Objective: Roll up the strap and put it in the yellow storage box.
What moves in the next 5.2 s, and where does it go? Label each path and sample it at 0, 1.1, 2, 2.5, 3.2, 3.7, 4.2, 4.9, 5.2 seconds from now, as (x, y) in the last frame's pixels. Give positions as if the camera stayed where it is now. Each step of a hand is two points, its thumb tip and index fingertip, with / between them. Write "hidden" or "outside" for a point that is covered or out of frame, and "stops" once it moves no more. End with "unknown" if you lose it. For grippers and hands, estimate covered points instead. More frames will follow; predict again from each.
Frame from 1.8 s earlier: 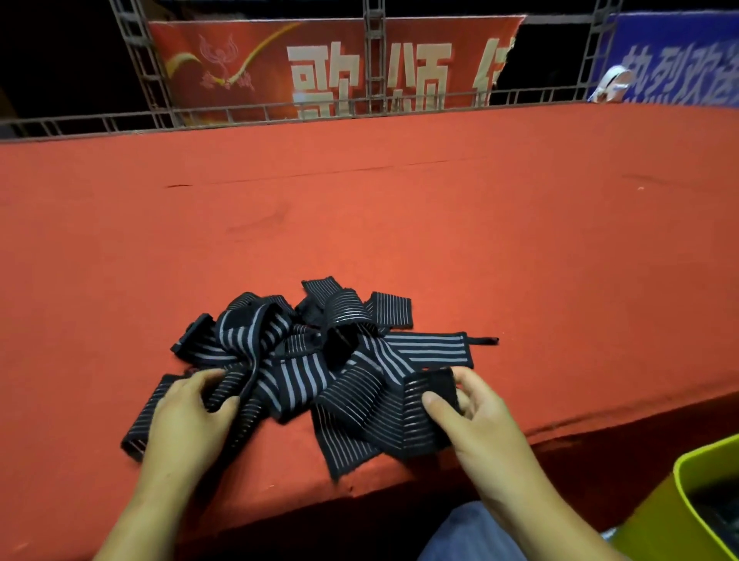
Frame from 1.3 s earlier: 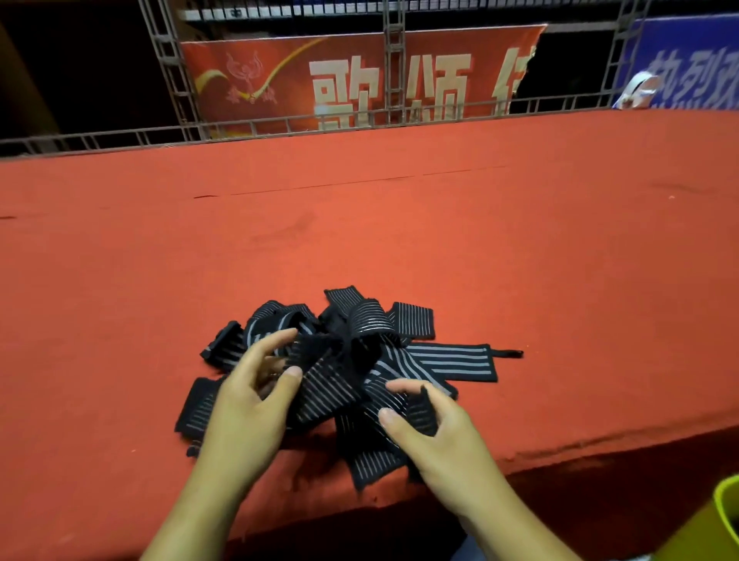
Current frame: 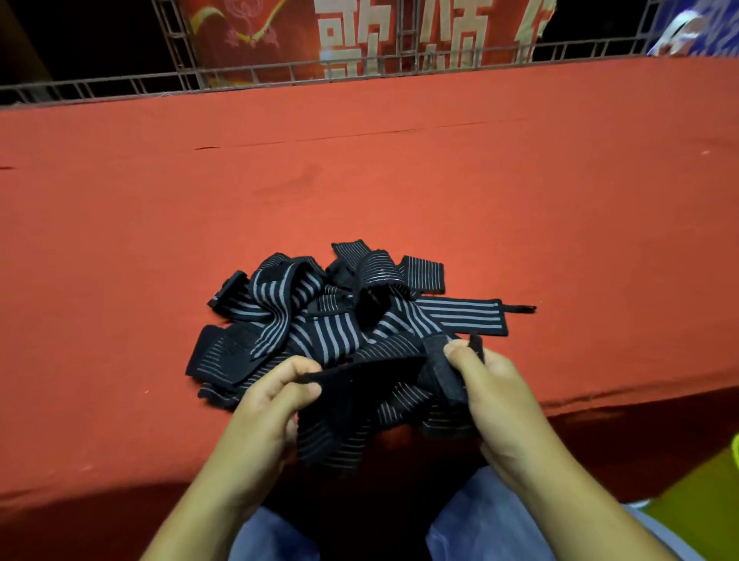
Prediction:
black strap with thin white stripes: (375, 393) (405, 417) (433, 427) (415, 415) (361, 473) (369, 430) (384, 470) (358, 428) (362, 427)
left hand: (321, 387)/(325, 389) (406, 382)/(404, 359) (413, 421)/(411, 422) (364, 442)/(355, 448) (370, 424)/(362, 438) (322, 405)/(315, 421) (349, 410)/(344, 426) (332, 375)/(360, 368) (331, 384)/(366, 363)
right hand: (440, 342)/(427, 364) (396, 353)/(394, 365) (433, 368)/(419, 382) (495, 312)/(492, 310) (354, 445)/(355, 445) (411, 415)/(406, 411) (371, 399)/(366, 426) (385, 384)/(368, 390) (387, 383)/(372, 389)

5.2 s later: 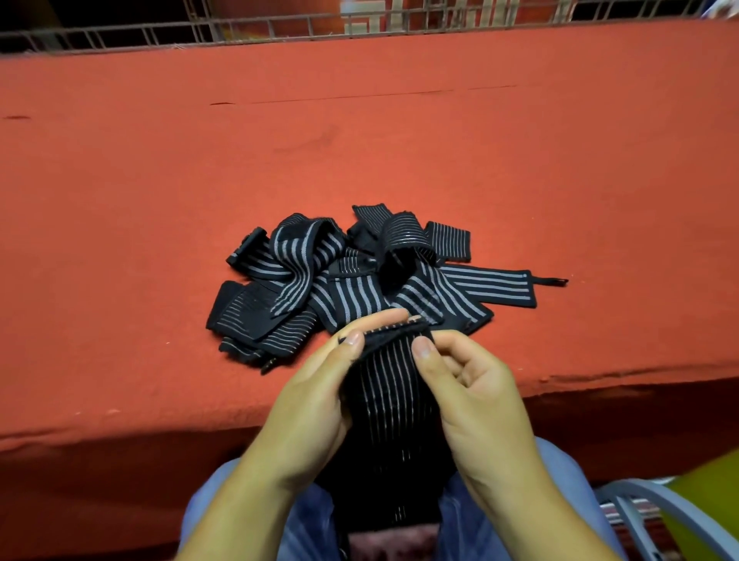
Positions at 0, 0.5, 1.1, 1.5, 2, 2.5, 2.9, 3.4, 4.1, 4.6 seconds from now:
black strap with thin white stripes: (390, 387) (399, 385) (396, 389) (398, 385) (398, 387) (401, 390) (401, 395) (413, 401) (405, 392) (405, 396)
right hand: (419, 344)/(402, 350) (425, 339)/(410, 348) (423, 337)/(414, 355) (428, 337)/(410, 349) (429, 347)/(422, 338) (423, 352)/(414, 332) (422, 358)/(416, 335) (432, 375)/(420, 357) (424, 364)/(411, 347) (422, 379)/(410, 355)

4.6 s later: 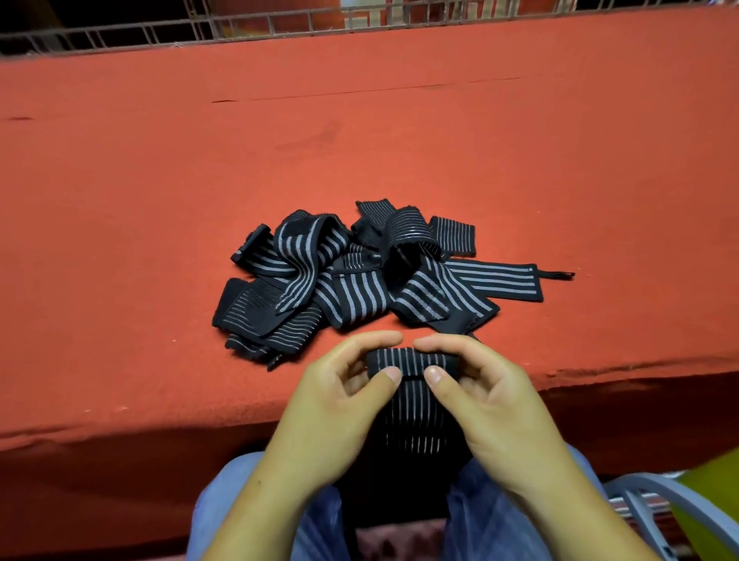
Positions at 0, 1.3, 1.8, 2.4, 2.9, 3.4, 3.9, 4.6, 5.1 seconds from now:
black strap with thin white stripes: (413, 391) (399, 407) (408, 420) (404, 413) (407, 418) (400, 420) (408, 425) (404, 433) (407, 442)
left hand: (395, 375)/(406, 341) (386, 385)/(382, 341) (382, 405)/(397, 380) (384, 381)/(375, 335) (383, 409)/(398, 382) (380, 380)/(390, 351) (395, 414)/(392, 368) (397, 401)/(398, 386) (397, 412)/(388, 375)
right hand: (430, 374)/(418, 350) (412, 394)/(409, 361) (419, 374)/(402, 375) (415, 385)/(401, 372) (418, 378)/(402, 385) (410, 408)/(397, 388) (416, 397)/(404, 381) (405, 410)/(401, 388) (412, 409)/(405, 391)

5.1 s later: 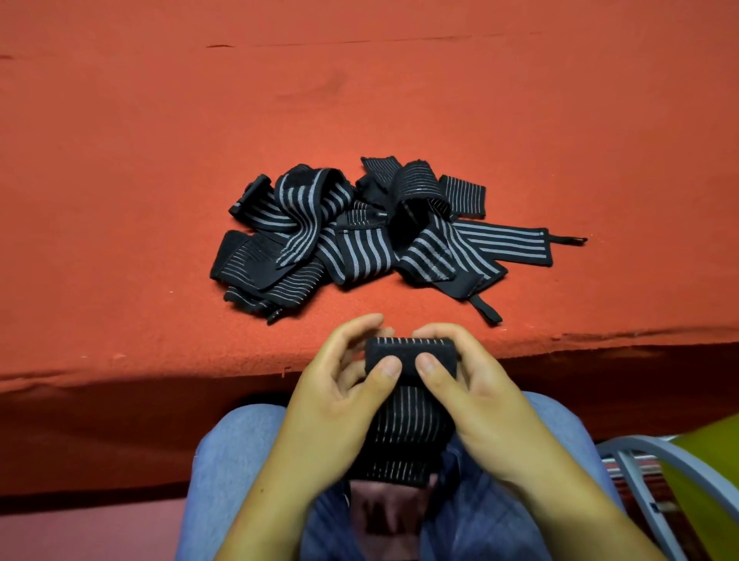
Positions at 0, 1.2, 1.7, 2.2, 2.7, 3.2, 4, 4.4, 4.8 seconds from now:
black strap with thin white stripes: (409, 393) (414, 396) (416, 396) (415, 393) (420, 402) (422, 398) (416, 398) (418, 380) (419, 380)
left hand: (400, 364)/(392, 327) (392, 349)/(406, 339) (403, 362)/(394, 324) (382, 339)/(394, 303) (404, 376)/(413, 336) (391, 371)/(406, 345) (400, 351)/(410, 324) (394, 371)/(402, 333) (401, 369)/(404, 346)
right hand: (415, 362)/(409, 345) (418, 363)/(410, 349) (422, 356)/(412, 349) (412, 342)/(406, 344) (419, 345)/(409, 358) (420, 374)/(416, 352) (421, 355)/(409, 354) (426, 350)/(408, 353) (418, 368)/(413, 356)

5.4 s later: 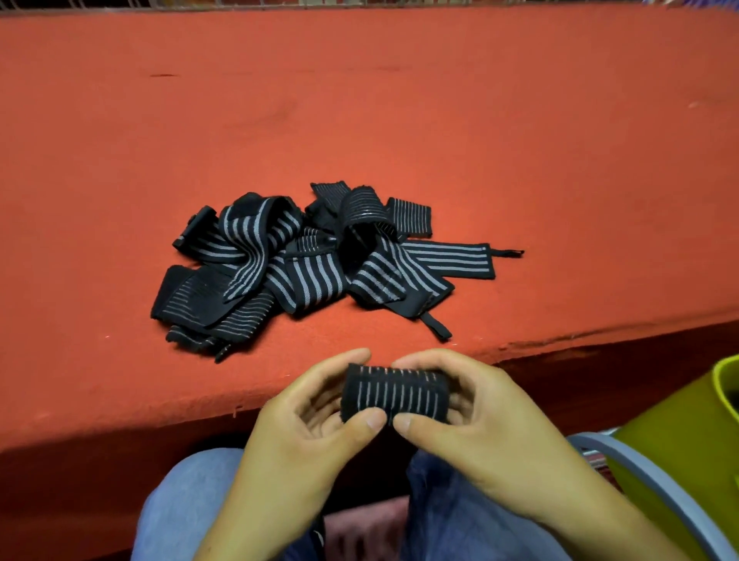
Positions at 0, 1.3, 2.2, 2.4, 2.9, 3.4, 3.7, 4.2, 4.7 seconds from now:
black strap with thin white stripes: (396, 394) outside outside outside outside hidden hidden hidden hidden
left hand: (395, 426)/(371, 363) outside outside outside outside (438, 338)/(445, 308) (361, 316)/(343, 280) (321, 296)/(285, 267) (319, 336)/(328, 309)
right hand: (402, 424)/(395, 379) outside outside outside outside (511, 309)/(522, 312) (403, 292)/(407, 270) (345, 270)/(340, 250) (339, 321)/(321, 312)

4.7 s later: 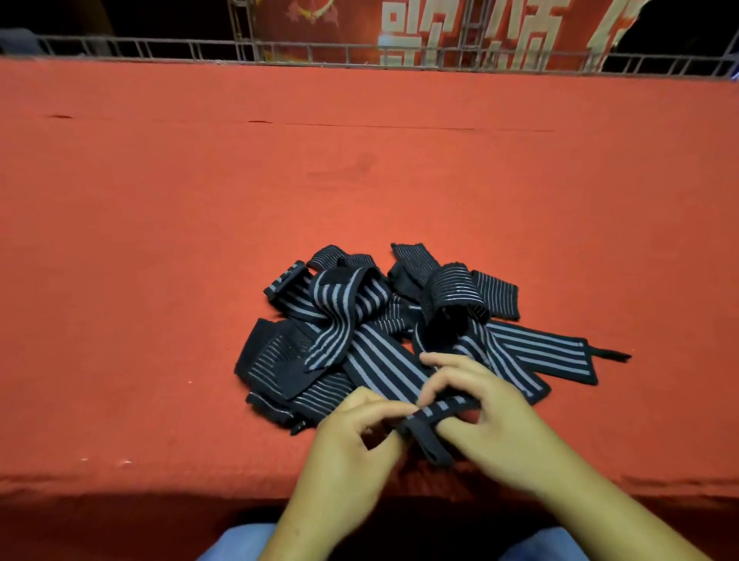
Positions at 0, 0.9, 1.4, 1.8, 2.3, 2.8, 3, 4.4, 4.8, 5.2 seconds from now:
black strap with wide gray stripes and thumb loop: (393, 372) (468, 459) (449, 455) (454, 473) outside outside outside outside outside (551, 514)
black strap with wide gray stripes and thumb loop: (341, 303) (379, 315) (342, 296) (334, 326) (413, 392) (386, 388) (366, 378) hidden hidden hidden
left hand: (407, 434)/(425, 410) (391, 358)/(372, 320) (351, 328)/(356, 355) (336, 344)/(361, 361) (436, 463)/(448, 429) (384, 422)/(402, 409) (325, 409)/(352, 412) unknown
right hand: (433, 425)/(419, 414) (486, 365)/(527, 420) (444, 444)/(458, 400) (419, 385)/(428, 402) (478, 473)/(468, 493) (483, 520)/(511, 552) (543, 554)/outside (554, 463)/(540, 453) (496, 468)/(503, 476) (570, 422)/(590, 476)

